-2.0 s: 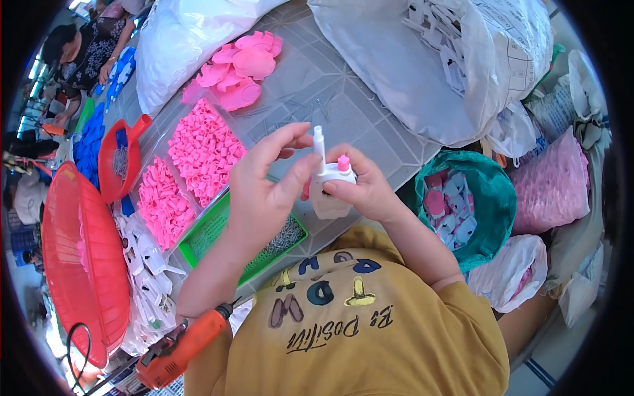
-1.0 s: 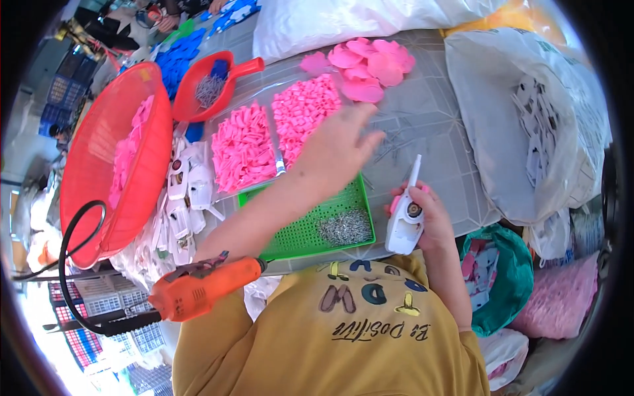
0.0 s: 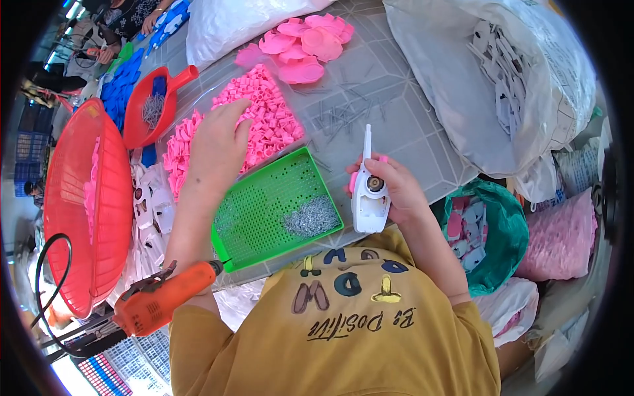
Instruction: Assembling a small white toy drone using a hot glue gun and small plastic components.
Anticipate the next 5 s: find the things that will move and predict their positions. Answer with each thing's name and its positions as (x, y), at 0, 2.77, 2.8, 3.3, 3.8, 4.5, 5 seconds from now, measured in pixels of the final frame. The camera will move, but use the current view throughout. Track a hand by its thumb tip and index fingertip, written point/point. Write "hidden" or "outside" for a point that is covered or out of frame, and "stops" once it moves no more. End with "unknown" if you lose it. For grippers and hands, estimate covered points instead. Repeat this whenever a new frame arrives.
white toy walkie-talkie body: (371, 195) (383, 160) (384, 160) (384, 158) (394, 147) (410, 148) (399, 151)
pink plastic flip cover: hidden (371, 169) (373, 170) (374, 176) (382, 160) (395, 147) (386, 140)
left hand: (248, 119)/(244, 102) (353, 157)/(357, 141) (352, 156)/(356, 141) (351, 165)/(355, 144) (369, 187)/(378, 150) (372, 191)/(384, 146) (374, 169)/(377, 135)
right hand: (368, 159)/(355, 165) (421, 132)/(379, 123) (420, 132)/(379, 123) (370, 164)/(376, 131) (391, 139)/(393, 118) (419, 167)/(407, 119) (388, 168)/(402, 123)

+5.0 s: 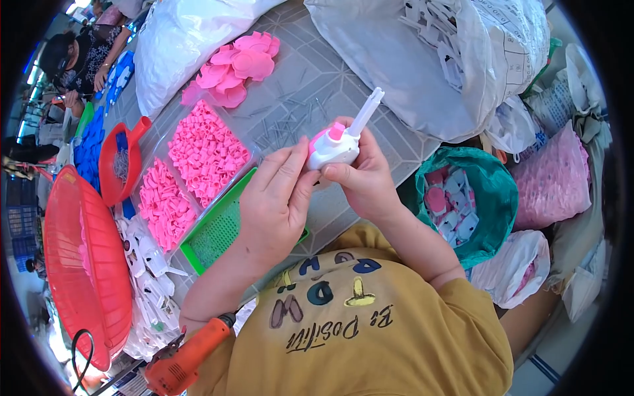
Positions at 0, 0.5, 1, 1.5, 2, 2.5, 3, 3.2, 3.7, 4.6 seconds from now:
white toy walkie-talkie body: (334, 149) (317, 156) (315, 158) (305, 166) (307, 201) (287, 222) (284, 223) (285, 222) (283, 224) (281, 227)
pink plastic flip cover: (317, 143) (321, 148) (325, 154) (317, 164) hidden hidden hidden hidden hidden hidden
orange electric screwdriver: (186, 358) (186, 358) (186, 358) (186, 358) (186, 358) (146, 289) (159, 267) (161, 268) (141, 294) (153, 273)
left hand: (313, 175)/(305, 141) (294, 172)/(288, 140) (305, 174)/(277, 129) (318, 178)/(277, 140) (130, 318)/(152, 301) (173, 298)/(177, 251) (212, 246)/(202, 230) (214, 247)/(203, 233) (186, 285)/(168, 252) (227, 255)/(216, 237)
right hand: (325, 169)/(334, 120) (310, 179)/(316, 131) (309, 172)/(317, 137) (308, 180)/(314, 148) (300, 187)/(298, 177) (271, 212)/(269, 202) (265, 215)/(269, 206) (267, 217)/(269, 206) (265, 217)/(268, 208) (262, 223)/(265, 211)

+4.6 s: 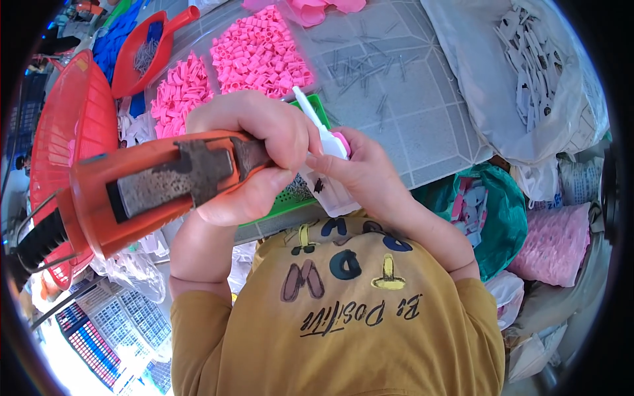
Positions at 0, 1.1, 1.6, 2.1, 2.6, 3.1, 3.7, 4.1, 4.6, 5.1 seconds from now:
white toy walkie-talkie body: (328, 170) (329, 141) stops
orange electric screwdriver: (163, 186) (177, 187) (167, 245) (170, 254) (181, 249) (188, 243) (192, 244) (194, 244) (194, 251) (190, 260)
left hand: (286, 184)/(282, 154) (250, 168)/(244, 143) (266, 233)/(257, 188) (259, 239)/(251, 196) (269, 232)/(266, 185) (281, 226)/(281, 180) (288, 224)/(291, 176) (293, 222)/(291, 184) (302, 223)/(298, 192) (289, 235)/(289, 182)
right hand: (310, 157)/(312, 146) (333, 121)/(327, 109) (327, 122)/(319, 113) (326, 122)/(318, 112) (329, 120)/(322, 110) (329, 120)/(322, 109) (319, 144)/(334, 105) (324, 162)/(336, 103) (321, 162)/(337, 101) (336, 153)/(337, 101)

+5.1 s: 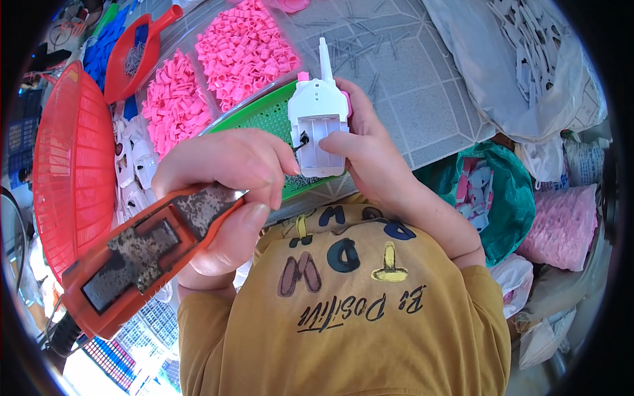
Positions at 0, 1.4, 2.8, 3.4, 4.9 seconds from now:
white toy walkie-talkie body: (319, 127) (318, 125) (318, 125) (319, 124) (307, 121)
orange electric screwdriver: (149, 255) (160, 257) (165, 230) (138, 235) (161, 186)
left hand: (263, 226)/(254, 169) (277, 217)/(268, 187) (283, 189)/(280, 162) (245, 213)/(238, 164) (226, 159)/(214, 136)
right hand: (325, 138)/(324, 84) (308, 139)/(324, 85) (318, 133)/(325, 83) (318, 132)/(328, 84) (333, 86)/(300, 78)

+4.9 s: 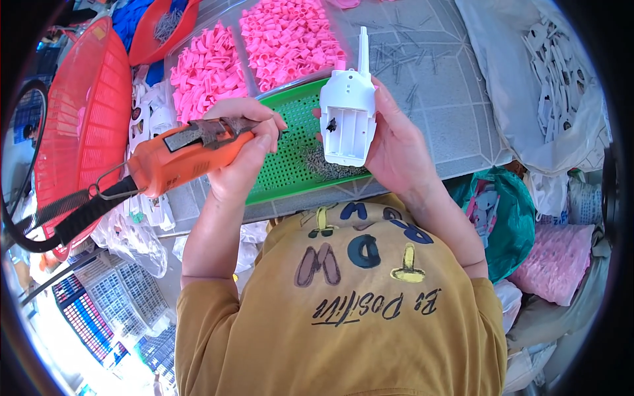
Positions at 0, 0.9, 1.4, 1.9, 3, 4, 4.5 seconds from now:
white toy walkie-talkie body: (348, 116) (344, 104) (344, 98) (365, 103) (437, 92) (422, 208) (448, 150)
orange electric screwdriver: (188, 153) (194, 195) (200, 188) (138, 233) (154, 231) stops
left hand: (266, 137)/(259, 110) (348, 170)/(347, 151) (355, 164)/(363, 134) (242, 290)/(283, 250) (423, 153)/(408, 63) (275, 11)/(272, 7) (447, 120)/(456, 113)
right hand: (381, 87)/(347, 73) (375, 87)/(346, 73) (375, 88)/(343, 73) (402, 73)/(361, 58) (465, 112)/(467, 49) (457, 148)/(438, 140) (449, 148)/(447, 138)

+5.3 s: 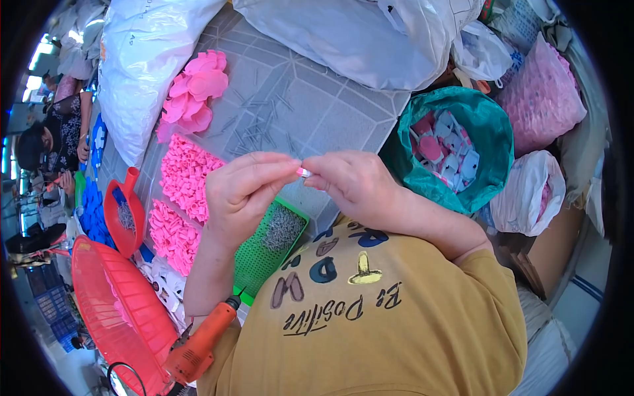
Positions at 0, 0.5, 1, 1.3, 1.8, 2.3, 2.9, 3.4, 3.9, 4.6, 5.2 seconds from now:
white toy walkie-talkie body: (310, 175) (312, 160) (315, 152) (382, 132) (356, 116) (366, 112) (380, 144) (373, 155) (457, 153) hidden hidden
pink plastic flip cover: hidden hidden hidden (390, 127) hidden hidden hidden (362, 153) (455, 148) hidden hidden
small pink antenna cap: (299, 171) (299, 159) (294, 155) (304, 151) (349, 69) (399, 46) (415, 76) (415, 91) (490, 116) hidden hidden
left hand: (287, 174)/(292, 163) (288, 165)/(291, 153) (289, 163)/(288, 147) (303, 155)/(300, 142) (322, 164)/(291, 116) (351, 150)/(351, 131) (366, 178)/(365, 162) (342, 193)/(341, 168) (341, 189)/(335, 172) (317, 194)/(314, 183) (304, 201)/(302, 193)
right hand: (308, 182)/(311, 166) (305, 169)/(310, 153) (322, 160)/(320, 139) (329, 160)/(328, 136) (354, 105)/(348, 83) (393, 87)/(370, 78) (410, 123)/(385, 111) (381, 168)/(374, 112) (469, 153)/(463, 133) (477, 113)/(474, 104) (345, 5)/outside

